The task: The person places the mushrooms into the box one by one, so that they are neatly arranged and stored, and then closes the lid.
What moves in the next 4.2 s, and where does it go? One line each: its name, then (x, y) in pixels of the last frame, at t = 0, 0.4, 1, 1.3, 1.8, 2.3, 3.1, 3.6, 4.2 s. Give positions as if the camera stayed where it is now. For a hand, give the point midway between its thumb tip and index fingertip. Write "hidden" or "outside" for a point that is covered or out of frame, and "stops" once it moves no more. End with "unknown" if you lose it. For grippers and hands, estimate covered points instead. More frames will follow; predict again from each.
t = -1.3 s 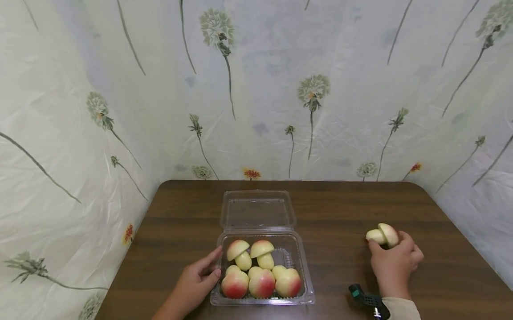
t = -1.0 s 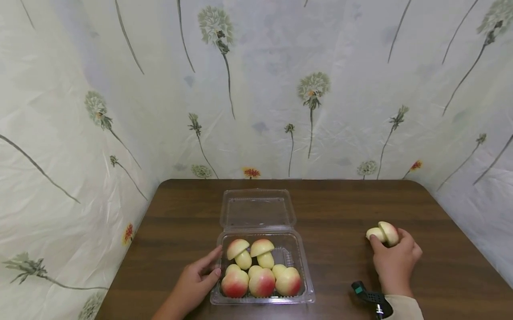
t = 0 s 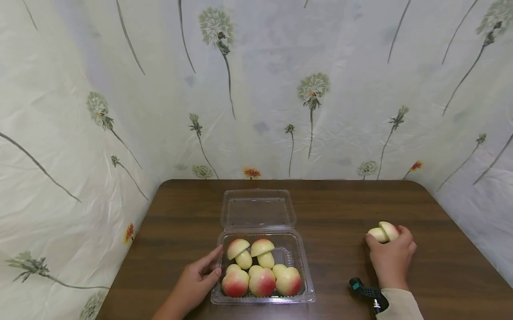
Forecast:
pale yellow mushroom with red-tipped cap: (385, 233) (383, 233) (371, 232) (367, 231) (357, 231) (347, 230) (331, 231) (326, 232) (317, 233)
right hand: (390, 227) (389, 229) (378, 227) (373, 227) (363, 225) (354, 225) (338, 228) (333, 229) (325, 230)

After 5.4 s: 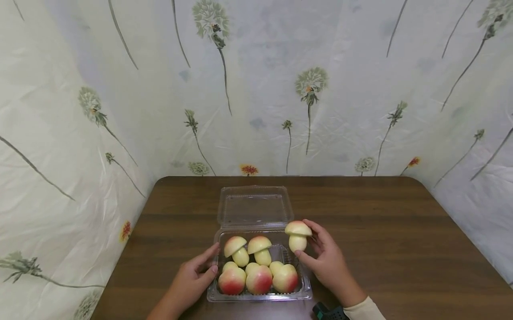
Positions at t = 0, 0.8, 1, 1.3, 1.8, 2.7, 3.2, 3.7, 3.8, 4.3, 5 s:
pale yellow mushroom with red-tipped cap: (298, 235) (289, 238) (288, 239) (287, 240) (286, 242) (283, 247) (281, 245) (279, 246) stops
right hand: (307, 233) (298, 236) (297, 237) (296, 239) (295, 240) (294, 241) (293, 240) (290, 236) (290, 237) (297, 233) (319, 213)

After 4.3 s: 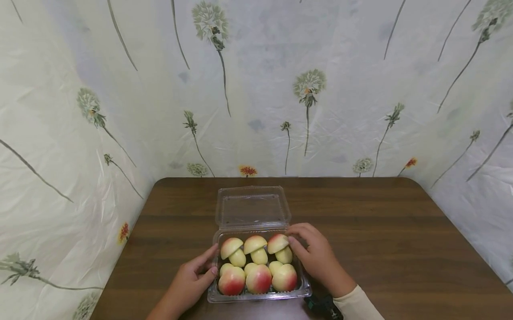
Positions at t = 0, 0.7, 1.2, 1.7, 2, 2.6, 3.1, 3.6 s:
clear plastic hinged box lid: (252, 206) (252, 206) (252, 206) (254, 204) (254, 199) (257, 199) (260, 238) (260, 262)
left hand: (230, 252) (229, 252) (229, 252) (231, 253) (231, 252) (231, 252) (229, 252) (219, 276)
right hand: (295, 233) (317, 213) (313, 207) (310, 202) (312, 197) (315, 196) (317, 217) (310, 246)

